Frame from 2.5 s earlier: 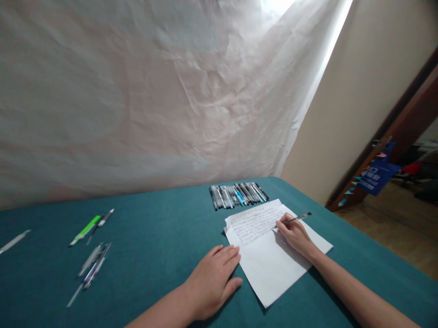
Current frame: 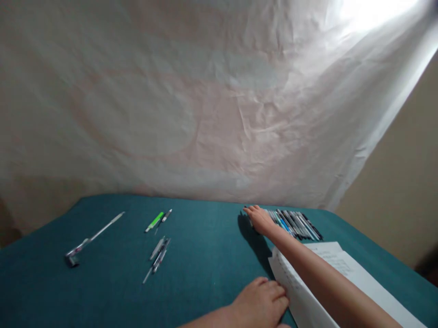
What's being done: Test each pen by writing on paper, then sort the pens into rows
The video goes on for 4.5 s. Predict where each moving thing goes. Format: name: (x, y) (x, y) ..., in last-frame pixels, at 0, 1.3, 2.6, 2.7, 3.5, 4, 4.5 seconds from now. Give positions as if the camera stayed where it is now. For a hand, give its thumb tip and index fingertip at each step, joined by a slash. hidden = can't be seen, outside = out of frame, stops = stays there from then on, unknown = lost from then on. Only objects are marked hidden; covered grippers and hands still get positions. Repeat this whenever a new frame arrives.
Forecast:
clear pen with grey grip: (160, 256) (160, 256) (179, 260) (183, 259) (206, 257) (207, 255) (217, 257)
left hand: outside/(291, 308) (220, 271)/(215, 272) (184, 260)/(188, 258) (187, 260)/(191, 258) (213, 259)/(218, 254) (218, 248)/(220, 244) (227, 248)/(227, 246)

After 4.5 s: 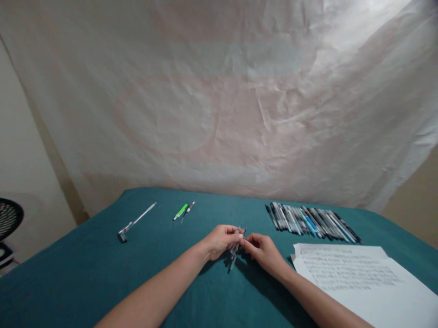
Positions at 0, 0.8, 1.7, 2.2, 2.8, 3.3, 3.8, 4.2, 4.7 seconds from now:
clear pen with grey grip: (235, 245) (238, 243) (242, 239) (232, 228) (233, 231) (238, 235) (239, 236) (239, 236) (243, 237)
left hand: (245, 238)/(246, 236) (245, 239)/(247, 236) (244, 238)/(247, 237) (233, 225)/(235, 220) (238, 229)/(239, 225) (241, 237)/(244, 232) (242, 238)/(245, 233) (242, 238)/(245, 233) (245, 240)/(248, 239)
right hand: (242, 241)/(245, 250) (267, 222)/(266, 227) (254, 233)/(251, 238) (239, 257)/(229, 252) (236, 262)/(232, 261) (265, 220)/(261, 216) (260, 223)/(255, 218) (260, 223)/(255, 220) (255, 228)/(251, 226)

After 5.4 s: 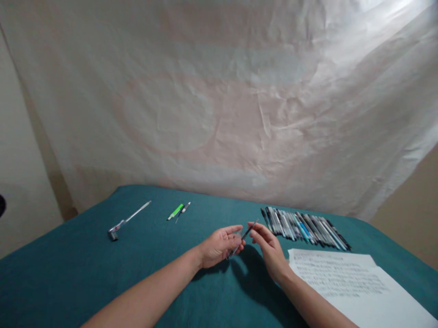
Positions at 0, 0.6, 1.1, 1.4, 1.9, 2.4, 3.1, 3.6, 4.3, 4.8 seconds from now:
left hand: (241, 241)/(245, 228) (243, 250)/(248, 233) (241, 245)/(243, 231) (241, 246)/(243, 232) (241, 246)/(243, 234) (242, 247)/(244, 242) (241, 244)/(244, 242) (242, 246)/(244, 243) (242, 246)/(243, 243) (240, 242)/(243, 243)
right hand: (256, 231)/(251, 226) (256, 229)/(249, 227) (279, 212)/(273, 209) (276, 214)/(270, 211) (269, 218)/(262, 216) (258, 226)/(255, 226) (261, 224)/(251, 222) (261, 225)/(252, 223) (258, 228)/(253, 232) (259, 227)/(252, 227)

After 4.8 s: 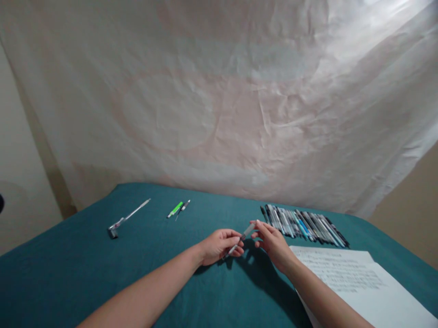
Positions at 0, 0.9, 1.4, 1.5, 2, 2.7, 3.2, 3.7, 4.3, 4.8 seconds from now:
clear pen with grey grip: (240, 241) (241, 241) (241, 241) (240, 241) (241, 243) (242, 244) (251, 230) (251, 234) (252, 234) (252, 227)
left hand: (240, 239)/(243, 240) (242, 244)/(243, 241) (242, 243)/(243, 241) (242, 243)/(243, 242) (244, 245)/(242, 242) (244, 244)/(245, 243) (237, 235)/(245, 231) (237, 250)/(244, 240) stops
right hand: (258, 224)/(251, 225) (260, 224)/(253, 227) (259, 225)/(252, 224) (258, 226)/(251, 224) (257, 226)/(251, 228) (259, 225)/(251, 226) (265, 220)/(260, 221) (266, 219)/(259, 221) (267, 219)/(260, 221) (262, 227)/(265, 210)

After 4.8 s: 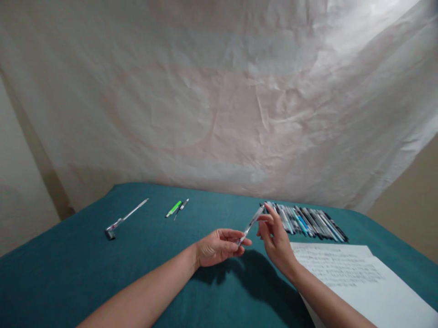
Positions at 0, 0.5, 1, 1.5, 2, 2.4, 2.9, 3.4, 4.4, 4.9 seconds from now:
clear pen with grey grip: (251, 225) (340, 222) (412, 283) (413, 283) (417, 285) (416, 285) (416, 286) (416, 286) (298, 269) (296, 258)
left hand: (237, 251)/(243, 237) (274, 277)/(282, 270) outside/(336, 309) outside/(333, 308) unknown
right hand: (261, 225)/(264, 208) (315, 224)/(307, 227) (374, 274)/(375, 281) (375, 276)/(381, 285) (376, 277)/(382, 286) (375, 276)/(381, 286) (377, 277)/(382, 287) (377, 277)/(382, 287) (284, 254)/(280, 250) (293, 247)/(286, 235)

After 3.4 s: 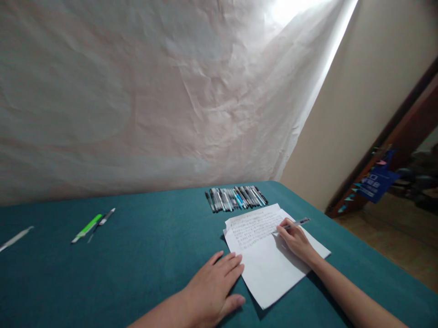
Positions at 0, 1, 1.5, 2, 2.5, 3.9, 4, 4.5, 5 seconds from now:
clear pen with grey grip: (294, 225) (219, 249) (217, 241) (238, 201) (264, 196) (256, 199) stops
green pen barrel: (88, 228) (88, 228) (88, 228) (88, 228) (88, 228) hidden hidden hidden (169, 240)
black and white pen tip section: (107, 217) (107, 217) (107, 217) (107, 217) (107, 217) (113, 218) (120, 219) (177, 229) (179, 234)
left hand: (246, 304)/(249, 267) (234, 286)/(237, 266) (231, 279)/(233, 257) (234, 282)/(231, 249) (235, 275)/(231, 258) (107, 224)/(111, 226) (115, 224)/(118, 226) (173, 237)/(176, 234) (173, 246)/(178, 232)
right hand: (279, 227)/(282, 233) (218, 238)/(215, 235) (223, 229)/(218, 219) (238, 202)/(238, 206) (262, 193)/(263, 195) (183, 259)/(174, 262) (183, 259)/(174, 262) (185, 258)/(176, 262) (184, 256)/(173, 249)

